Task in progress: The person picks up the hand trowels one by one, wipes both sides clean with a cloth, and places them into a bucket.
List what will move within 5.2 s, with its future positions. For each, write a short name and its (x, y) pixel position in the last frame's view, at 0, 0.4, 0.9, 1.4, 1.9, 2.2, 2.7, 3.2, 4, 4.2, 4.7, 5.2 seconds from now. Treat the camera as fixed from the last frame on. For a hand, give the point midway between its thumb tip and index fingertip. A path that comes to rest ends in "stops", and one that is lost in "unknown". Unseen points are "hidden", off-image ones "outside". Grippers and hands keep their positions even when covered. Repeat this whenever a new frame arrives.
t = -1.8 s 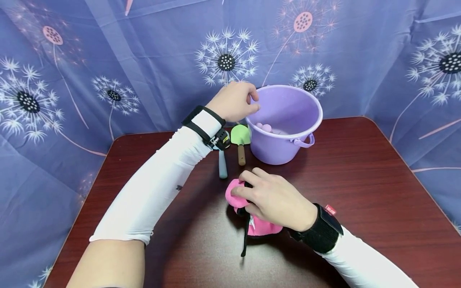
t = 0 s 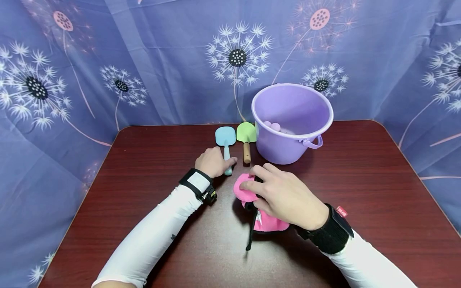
light blue hand trowel: (226, 148) (225, 148) (220, 145) (207, 139) (206, 145) (212, 157) (226, 167) (229, 175) (232, 176) stops
pink cloth with black trim: (259, 202) (259, 202) (259, 201) (261, 197) (261, 192) (259, 188) (256, 183) (255, 183) (263, 174) (264, 173) (267, 172) (262, 177)
left hand: (231, 163) (228, 161) (221, 156) (207, 152) (202, 160) (206, 171) (215, 182) (221, 188) (220, 191) (217, 190) (216, 188) (220, 188)
right hand: (250, 194) (251, 194) (251, 192) (253, 190) (254, 185) (253, 183) (253, 179) (252, 179) (262, 166) (265, 164) (269, 162) (260, 171)

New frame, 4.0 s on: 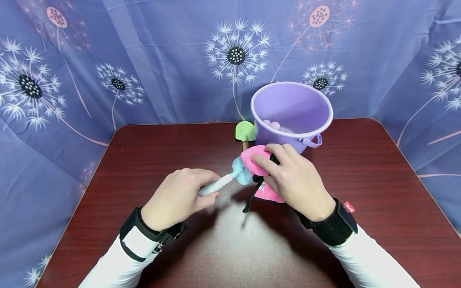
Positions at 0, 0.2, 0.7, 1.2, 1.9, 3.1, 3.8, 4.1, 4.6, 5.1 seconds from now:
light blue hand trowel: (232, 176) (230, 174) (228, 172) (232, 173) (231, 171) (228, 166) (232, 164) (235, 165) stops
pink cloth with black trim: (263, 174) (264, 173) (267, 171) (262, 177) (254, 181) (269, 170) (268, 177) (264, 184) (258, 190) (256, 190)
left hand: (219, 191) (217, 190) (216, 188) (220, 188) (221, 184) (217, 181) (219, 179) (221, 180) stops
right hand: (261, 166) (264, 164) (269, 162) (260, 170) (251, 178) (270, 162) (265, 166) (259, 175) (253, 181) (253, 178)

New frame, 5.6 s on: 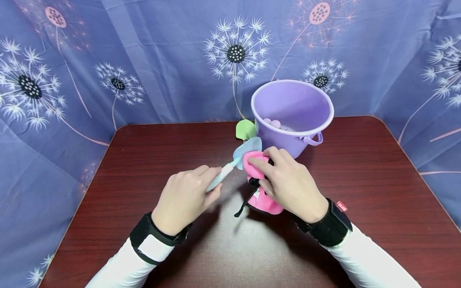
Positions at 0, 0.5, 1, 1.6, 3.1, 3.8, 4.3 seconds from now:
pink cloth with black trim: (261, 182) (267, 175) (268, 174) (265, 177) (256, 187) (265, 180) (268, 176)
right hand: (259, 169) (264, 162) (266, 160) (262, 165) (251, 181) (263, 172) (267, 167)

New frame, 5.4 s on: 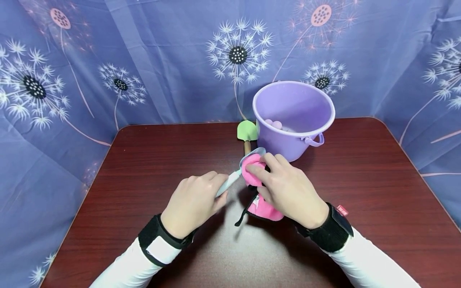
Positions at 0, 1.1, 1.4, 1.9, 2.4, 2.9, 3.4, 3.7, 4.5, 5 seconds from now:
light blue hand trowel: (239, 172) (220, 158) (217, 154) (222, 160) (227, 167) (230, 171) (230, 169) (228, 168) (227, 165) (232, 166)
pink cloth with black trim: (260, 186) (263, 177) (264, 176) (262, 179) (255, 180) (256, 179) (265, 175) (268, 172) (271, 171) (266, 175)
left hand: (227, 188) (213, 173) (209, 168) (211, 169) (215, 174) (219, 182) (218, 180) (216, 177) (217, 175) (222, 179)
right hand: (256, 177) (261, 167) (261, 167) (259, 173) (248, 177) (252, 173) (261, 165) (266, 160) (270, 159) (262, 165)

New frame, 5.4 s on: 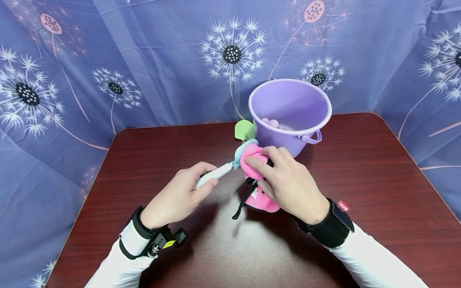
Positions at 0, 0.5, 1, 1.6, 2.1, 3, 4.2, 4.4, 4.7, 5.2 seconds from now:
light blue hand trowel: (230, 166) (230, 164) (226, 163) (223, 164) (222, 165) (222, 164) (222, 164) (221, 163) (219, 161) (217, 161)
pink cloth with black trim: (259, 178) (254, 180) (255, 181) (263, 173) (268, 169) (265, 173) (249, 186) (248, 187) (248, 188) (257, 181)
left hand: (220, 179) (220, 177) (216, 177) (211, 177) (209, 177) (212, 176) (211, 176) (212, 176) (210, 174) (207, 173)
right hand: (255, 169) (250, 176) (249, 175) (257, 166) (265, 159) (261, 163) (243, 180) (242, 181) (244, 184) (251, 174)

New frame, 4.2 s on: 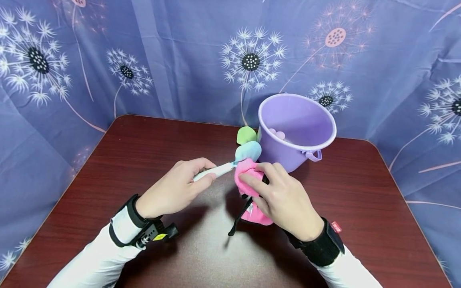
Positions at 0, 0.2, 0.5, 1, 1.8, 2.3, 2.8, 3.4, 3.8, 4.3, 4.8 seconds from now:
pink cloth with black trim: (254, 191) (253, 192) (252, 194) (261, 188) (270, 179) (272, 178) (270, 180) (261, 190) (256, 194) (254, 194) (258, 189)
right hand: (249, 185) (248, 186) (249, 189) (256, 180) (269, 169) (272, 167) (269, 168) (257, 180) (253, 186) (249, 187) (255, 180)

